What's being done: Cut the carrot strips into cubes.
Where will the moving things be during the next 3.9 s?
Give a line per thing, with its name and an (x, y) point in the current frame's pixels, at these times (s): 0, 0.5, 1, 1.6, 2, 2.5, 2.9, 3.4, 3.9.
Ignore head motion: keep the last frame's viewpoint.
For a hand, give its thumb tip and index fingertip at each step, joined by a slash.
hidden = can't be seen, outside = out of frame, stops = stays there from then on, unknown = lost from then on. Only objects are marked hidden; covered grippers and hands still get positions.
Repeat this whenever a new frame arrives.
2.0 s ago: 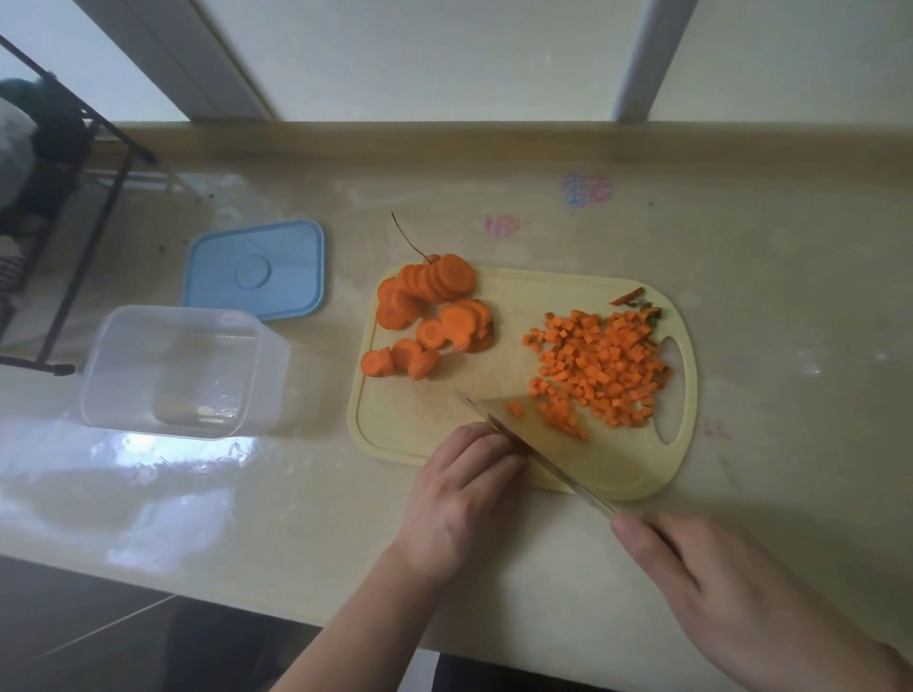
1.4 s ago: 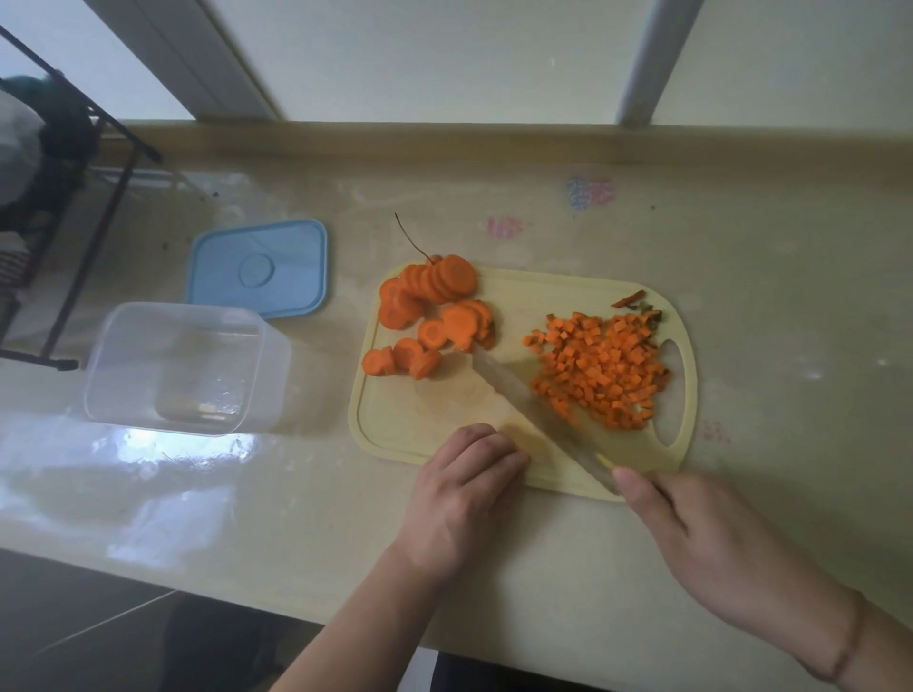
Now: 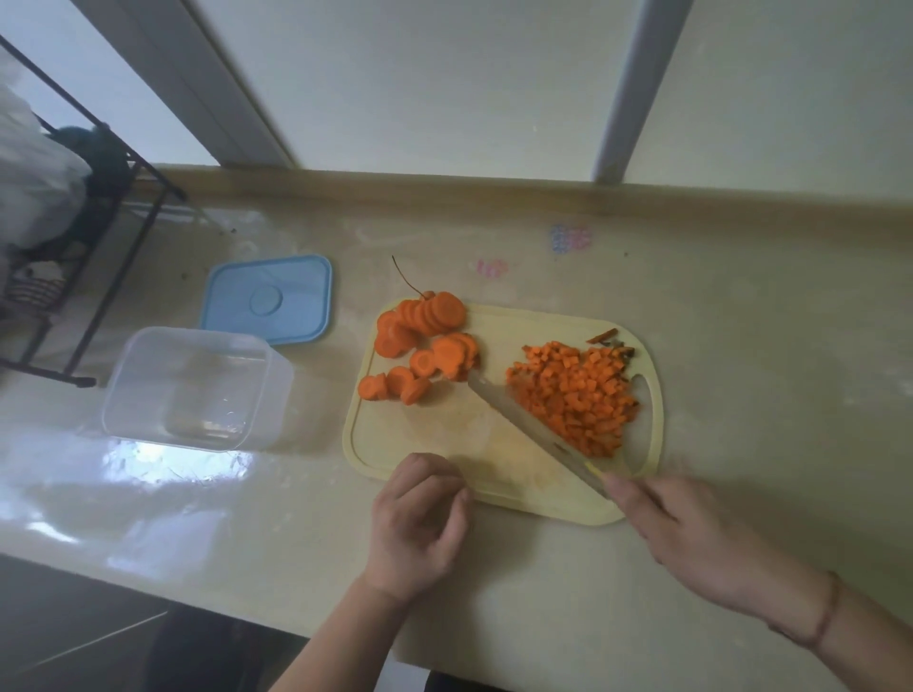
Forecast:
steel cleaver with black handle: (549, 444) (580, 473) (603, 464) (579, 460) (571, 463) (588, 463) (582, 474) (592, 485) (565, 472)
left hand: (458, 479)/(461, 490) (510, 437)/(501, 440) (571, 425)/(566, 410) (514, 362)/(523, 355) (495, 375)/(484, 374) (536, 380)/(538, 381) (454, 319)/(460, 297) (455, 349)/(433, 303) (513, 474)/(502, 453)
right hand: (616, 485)/(650, 526) (627, 502)/(684, 523) (649, 531)/(645, 468) (644, 527)/(633, 460) (669, 523)/(643, 465) (683, 539)/(643, 452) (721, 553)/(643, 443) (645, 528)/(647, 494) (603, 505)/(649, 565)

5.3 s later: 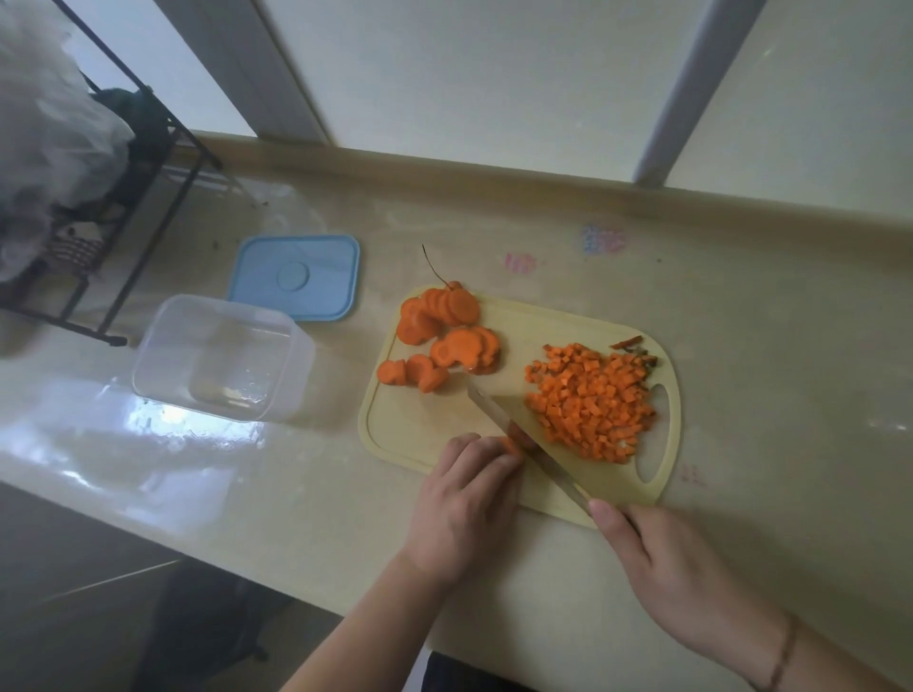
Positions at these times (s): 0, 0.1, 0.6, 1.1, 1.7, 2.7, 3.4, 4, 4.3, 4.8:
steel cleaver with black handle: (545, 462) (550, 455) (551, 484) (515, 447) (535, 480) (531, 483) (519, 478) (514, 457) (511, 468) (493, 466)
left hand: (513, 470)/(512, 455) (515, 468)/(511, 455) (515, 471)/(511, 455) (515, 470)/(511, 458) (506, 474)/(510, 457) (503, 479)/(506, 465) (504, 478)/(501, 470) (502, 477)/(500, 473) (496, 486)/(496, 473) (498, 485)/(498, 476)
right hand: (602, 508)/(641, 557) (605, 507)/(643, 556) (620, 531)/(651, 571) (571, 485)/(603, 542) (597, 532)/(634, 577) (596, 534)/(634, 574) (575, 520)/(618, 567) (569, 492)/(612, 545) (569, 511)/(599, 548) (546, 505)/(578, 556)

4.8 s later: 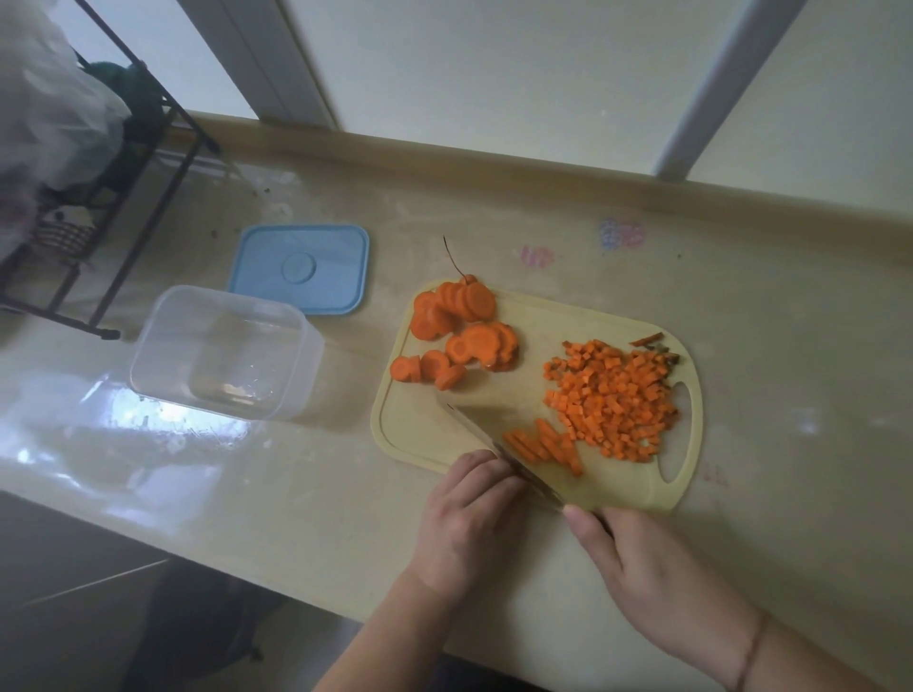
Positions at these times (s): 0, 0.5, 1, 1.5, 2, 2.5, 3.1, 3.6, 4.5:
steel cleaver with black handle: (519, 467) (562, 460) (616, 446) (663, 451) (667, 454) (665, 455) (655, 454) (659, 456) (671, 451)
bunch of carrot pieces (slices cut into strips): (539, 448) (539, 448) (539, 448) (567, 453) (558, 455) (554, 453) stops
left hand: (519, 485)/(518, 476) (508, 487)/(518, 471) (522, 471)/(532, 461) (599, 482)/(564, 424) (582, 468)/(562, 430) (569, 461)/(557, 431) (567, 468)/(563, 428) (539, 446)/(564, 429) (532, 409)/(553, 408)
right hand: (581, 508)/(607, 558) (622, 501)/(659, 561) (689, 517)/(720, 574) (734, 519)/(771, 592) (757, 543)/(770, 590) (755, 543)/(766, 592) (730, 534)/(761, 594) (736, 537)/(760, 594) (745, 532)/(765, 583)

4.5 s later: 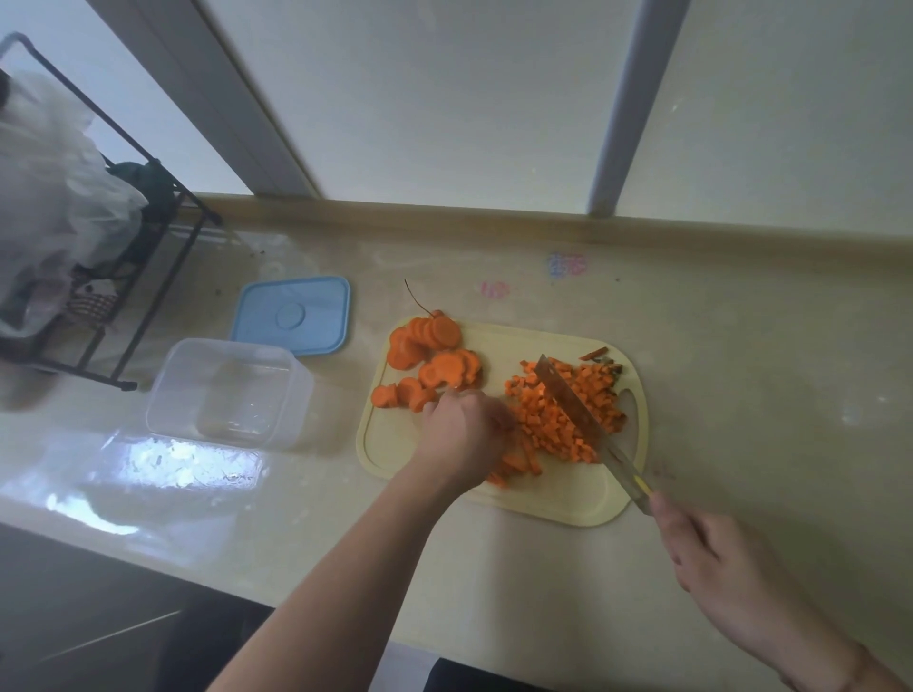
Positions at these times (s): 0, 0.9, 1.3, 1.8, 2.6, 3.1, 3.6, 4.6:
steel cleaver with black handle: (603, 445) (609, 451) (611, 452) (595, 480) (572, 497) (562, 481) (546, 475) (580, 484)
left hand: (495, 422)/(515, 421) (538, 462)/(542, 460) (526, 467)/(526, 460) (496, 482)/(504, 430) (506, 473)/(504, 453) (514, 488)/(500, 459) (523, 496)/(496, 466) (475, 462)/(476, 450)
right hand: (657, 505)/(694, 556) (665, 513)/(703, 562) (668, 514)/(704, 567) (653, 525)/(685, 585) (647, 561)/(650, 597) (615, 538)/(643, 590) (595, 524)/(632, 578) (638, 537)/(673, 596)

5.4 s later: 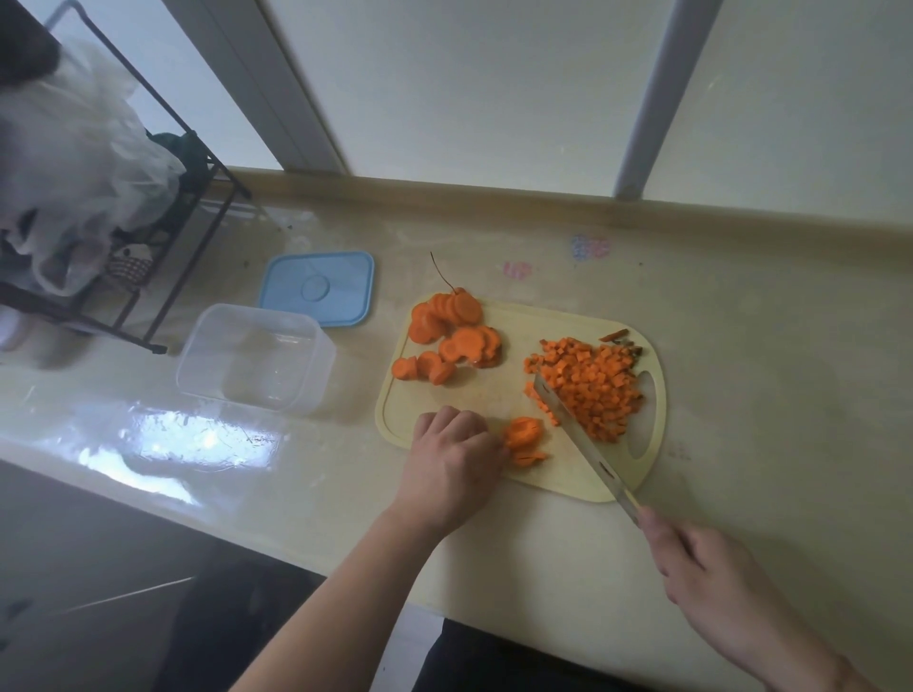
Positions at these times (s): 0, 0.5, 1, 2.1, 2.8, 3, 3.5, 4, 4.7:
steel cleaver with black handle: (593, 458) (594, 459) (589, 462) (551, 454) (557, 462) (556, 469) (562, 434) (553, 451) (565, 416)
left hand: (502, 447)/(492, 448) (499, 446)/(498, 445) (533, 475)/(525, 445) (537, 453)/(529, 444) (534, 455)/(527, 449) (534, 453)/(529, 450) (527, 456)/(523, 447) (530, 453)/(529, 450) (528, 452)/(526, 442)
right hand: (645, 514)/(681, 574) (648, 516)/(683, 572) (640, 517)/(666, 574) (588, 499)/(604, 561) (606, 509)/(636, 566) (608, 521)/(638, 575) (606, 472)/(634, 530) (605, 491)/(627, 523) (611, 445)/(636, 504)

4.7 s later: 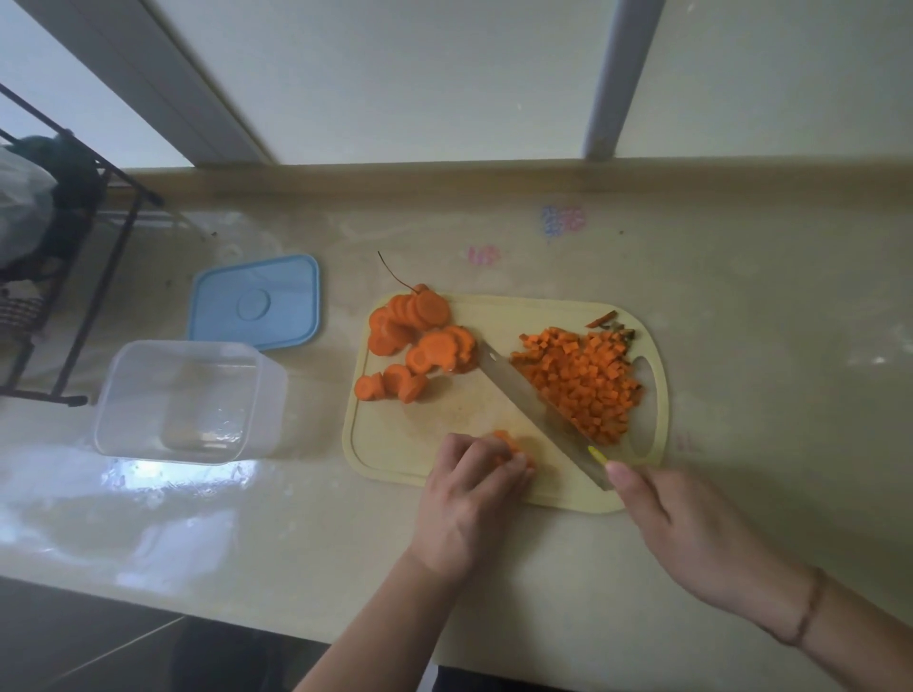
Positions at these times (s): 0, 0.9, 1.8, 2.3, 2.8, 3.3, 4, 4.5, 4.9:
steel cleaver with black handle: (559, 428) (525, 447) (546, 470) (548, 437) (534, 473) (528, 453) (520, 469) (542, 418) (571, 417)
left hand: (522, 466)/(518, 455) (509, 466)/(516, 450) (516, 458)/(518, 450) (514, 465)/(513, 456) (512, 462)/(509, 461) (507, 470)/(505, 463) (493, 475)/(501, 456) (516, 479)/(510, 467) (542, 439)/(554, 422)
right hand: (619, 464)/(652, 520) (587, 496)/(615, 546) (612, 527)/(642, 580) (606, 474)/(644, 533) (599, 530)/(620, 565) (585, 494)/(626, 551) (586, 517)/(609, 561) (593, 449)/(638, 506) (634, 465)/(656, 492)

